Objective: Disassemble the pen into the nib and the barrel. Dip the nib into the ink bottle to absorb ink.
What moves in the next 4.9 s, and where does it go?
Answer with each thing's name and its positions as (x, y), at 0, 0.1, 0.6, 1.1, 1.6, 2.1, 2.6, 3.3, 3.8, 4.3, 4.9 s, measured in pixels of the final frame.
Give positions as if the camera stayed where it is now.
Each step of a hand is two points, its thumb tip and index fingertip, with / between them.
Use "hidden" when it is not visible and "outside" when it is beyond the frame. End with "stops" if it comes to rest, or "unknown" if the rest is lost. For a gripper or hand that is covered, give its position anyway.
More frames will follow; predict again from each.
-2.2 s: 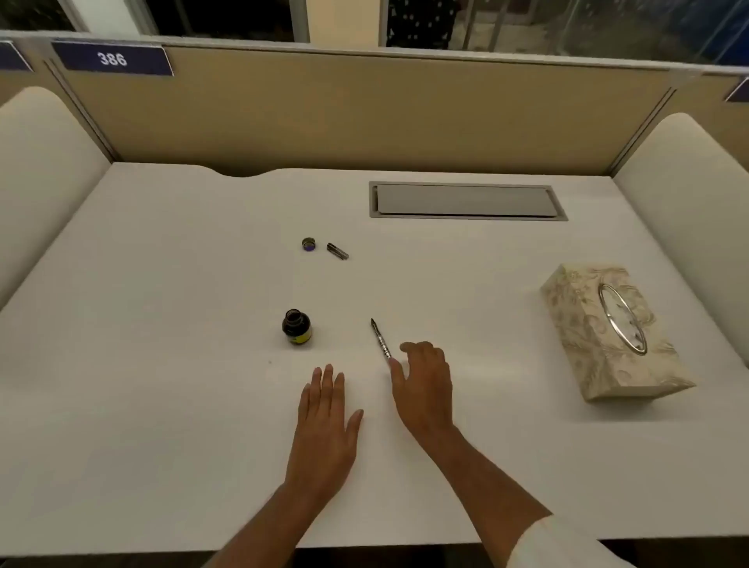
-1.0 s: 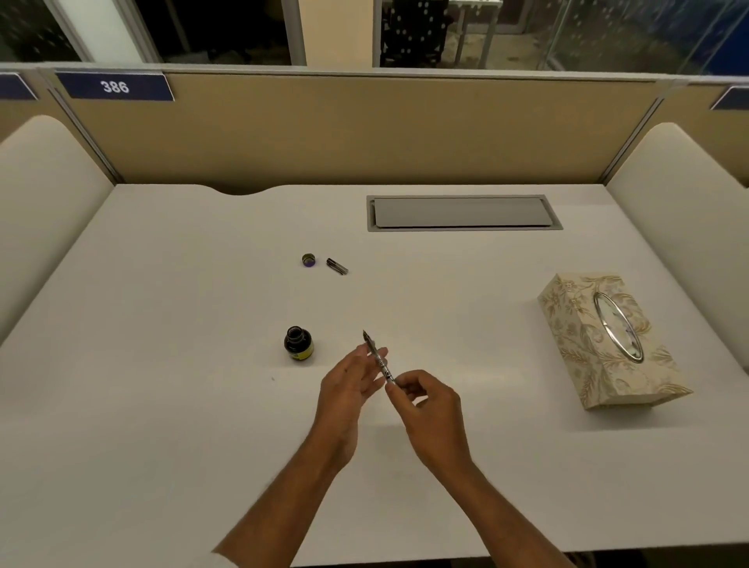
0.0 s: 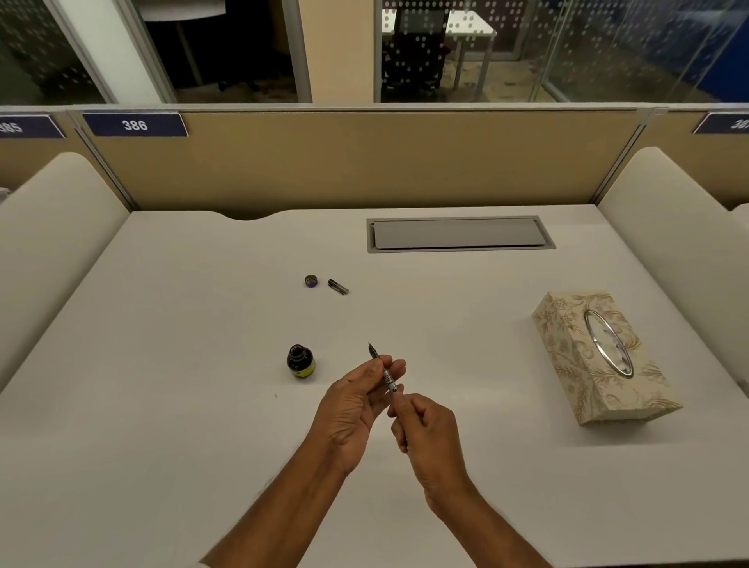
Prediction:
fountain pen nib section with red-tipped converter: (378, 360) (377, 359) (372, 360) (371, 360) (372, 361) (375, 360) (380, 360) (380, 360) (380, 361) (368, 365) (343, 384)
silver pen barrel: (393, 390) (394, 389) (395, 388) (398, 406) (402, 403) (398, 392) (407, 393) (412, 407) (407, 412) (402, 420) (388, 391)
left hand: (380, 368)/(392, 363) (380, 367)/(392, 363) (374, 366)/(387, 359) (373, 366)/(385, 359) (373, 366)/(384, 356) (376, 364)/(387, 353) (380, 363)/(392, 354) (380, 363)/(391, 353) (379, 362)/(389, 353) (361, 351)/(371, 343) (333, 369)/(339, 360)
right hand: (399, 392)/(390, 421) (399, 395)/(393, 422) (396, 391)/(392, 397) (399, 392)/(393, 391) (402, 390)/(397, 395) (403, 395)/(404, 395) (407, 402)/(411, 394) (410, 393)/(402, 400) (403, 393)/(394, 402) (405, 426)/(396, 429) (391, 394)/(390, 399)

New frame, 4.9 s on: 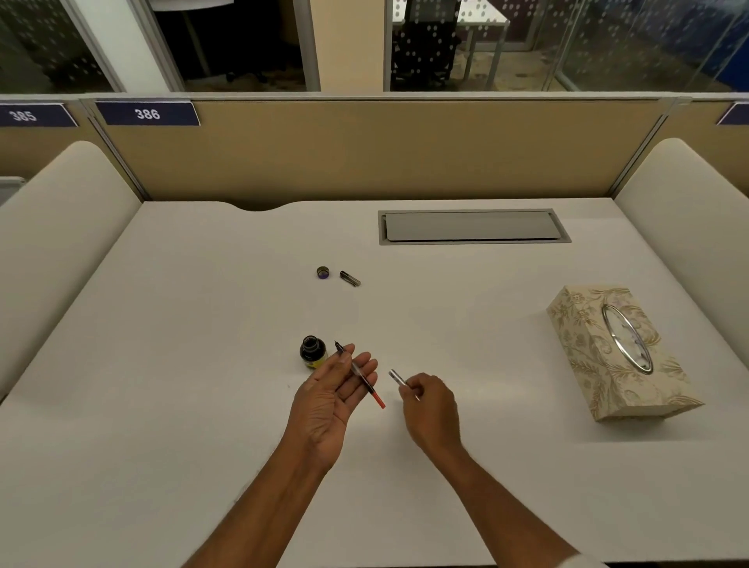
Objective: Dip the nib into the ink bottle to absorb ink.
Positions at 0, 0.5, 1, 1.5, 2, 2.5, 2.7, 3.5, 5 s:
fountain pen nib section with red-tipped converter: (359, 375) (344, 399) (342, 401) (341, 403) (336, 407) (322, 406) (326, 397) (322, 348) (310, 337)
silver pen barrel: (403, 383) (391, 370) (391, 372) (389, 374) (384, 375) (384, 375) (384, 375) (384, 375) hidden
left hand: (349, 359)/(355, 351) (336, 382)/(344, 377) (332, 385)/(341, 379) (331, 388)/(340, 382) (326, 390)/(335, 384) (312, 388)/(324, 382) (317, 378)/(329, 375) (319, 346)/(334, 346) (314, 345)/(326, 344)
right hand: (405, 386)/(404, 391) (392, 375)/(399, 381) (387, 379)/(400, 381) (384, 379)/(400, 374) (381, 397)/(397, 372) (364, 406)/(371, 397) (344, 406)/(341, 430) (340, 358)/(337, 357) (317, 332)/(316, 334)

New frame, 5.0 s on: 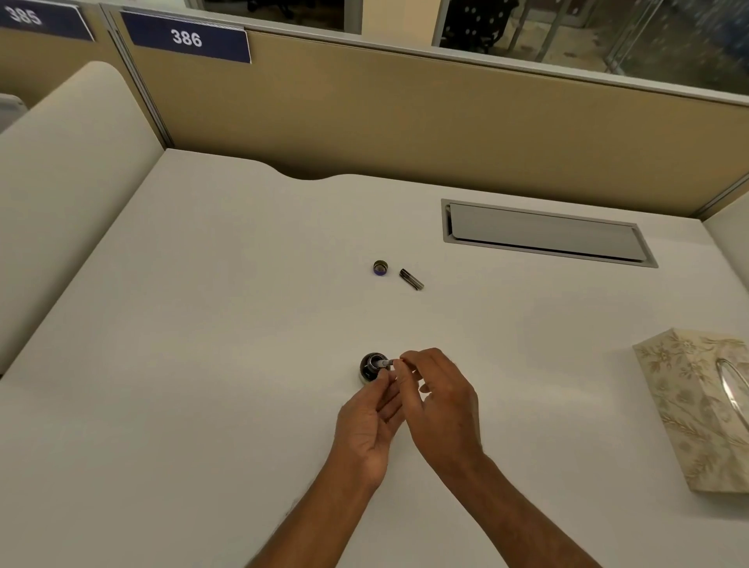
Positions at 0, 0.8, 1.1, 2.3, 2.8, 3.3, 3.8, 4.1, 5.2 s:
left hand: (391, 373)/(403, 371) (385, 363)/(385, 348) (387, 362)/(389, 347) (385, 364)/(392, 342) (382, 366)/(389, 344) stops
right hand: (405, 364)/(400, 364) (405, 352)/(402, 353) (408, 349)/(405, 351) (407, 354)/(402, 343) (409, 354)/(403, 353) (408, 355)/(404, 359) (407, 354)/(405, 360) (408, 355)/(402, 354) (407, 358)/(398, 359)

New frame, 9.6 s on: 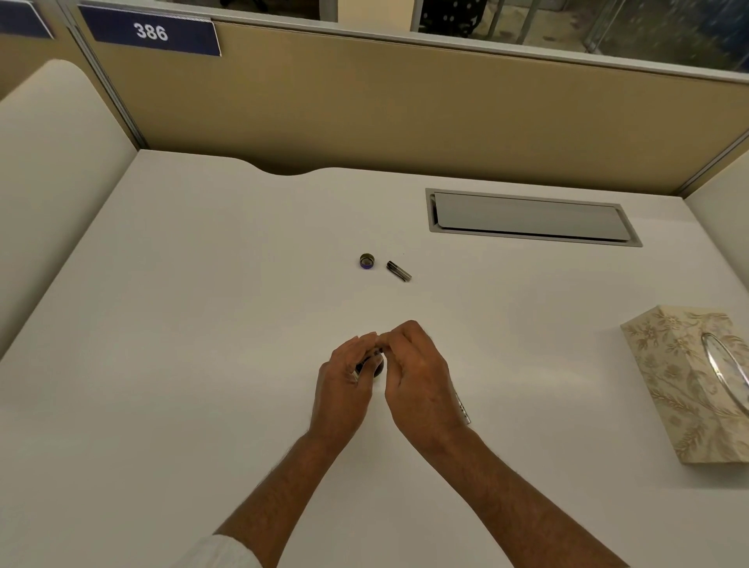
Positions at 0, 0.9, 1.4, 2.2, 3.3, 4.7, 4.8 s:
right hand: (398, 355)/(379, 348) (389, 349)/(382, 348) (392, 347)/(385, 350) (392, 352)/(396, 367) (396, 350)/(411, 374) (397, 349)/(408, 373) (394, 352)/(402, 366)

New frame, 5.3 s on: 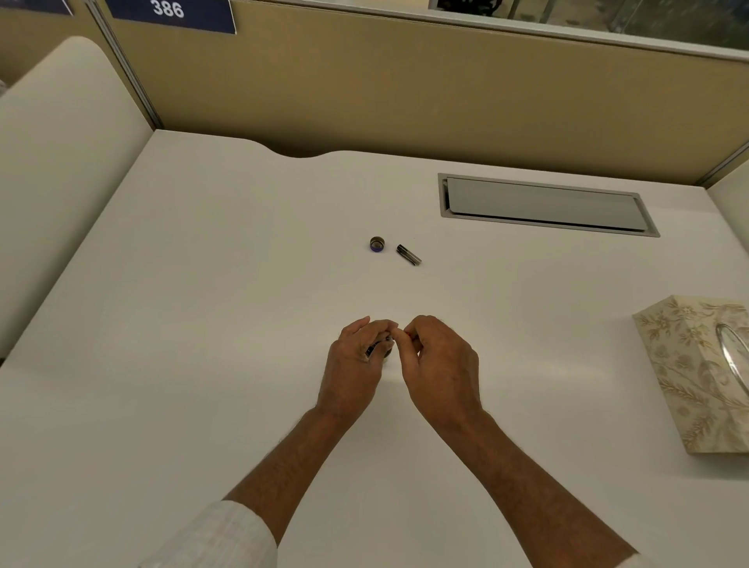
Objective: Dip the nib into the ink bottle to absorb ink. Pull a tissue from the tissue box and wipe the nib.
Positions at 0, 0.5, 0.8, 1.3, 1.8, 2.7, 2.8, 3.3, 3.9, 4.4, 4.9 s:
fountain pen nib section with red-tipped converter: (387, 338) (387, 338) (388, 338) (390, 337) (390, 338) (407, 346) (409, 348) (414, 351) (448, 338) (568, 354) (595, 389)
left hand: (381, 343)/(391, 326) (382, 344)/(392, 325) (385, 342)/(394, 324) (387, 345)/(386, 320) (385, 345)/(404, 354) (410, 350)/(419, 344) (410, 351)/(418, 344) (415, 357)/(422, 347) (455, 350)/(458, 337) (576, 365)/(571, 346) (609, 401)/(595, 374)
right hand: (403, 331)/(410, 346) (404, 331)/(412, 348) (405, 331)/(412, 348) (405, 331)/(413, 348) (407, 330)/(413, 346) (432, 355)/(432, 359) (434, 359)/(433, 365) (441, 374)/(440, 379) (480, 369)/(479, 376) (612, 400)/(616, 414) (638, 446)/(647, 465)

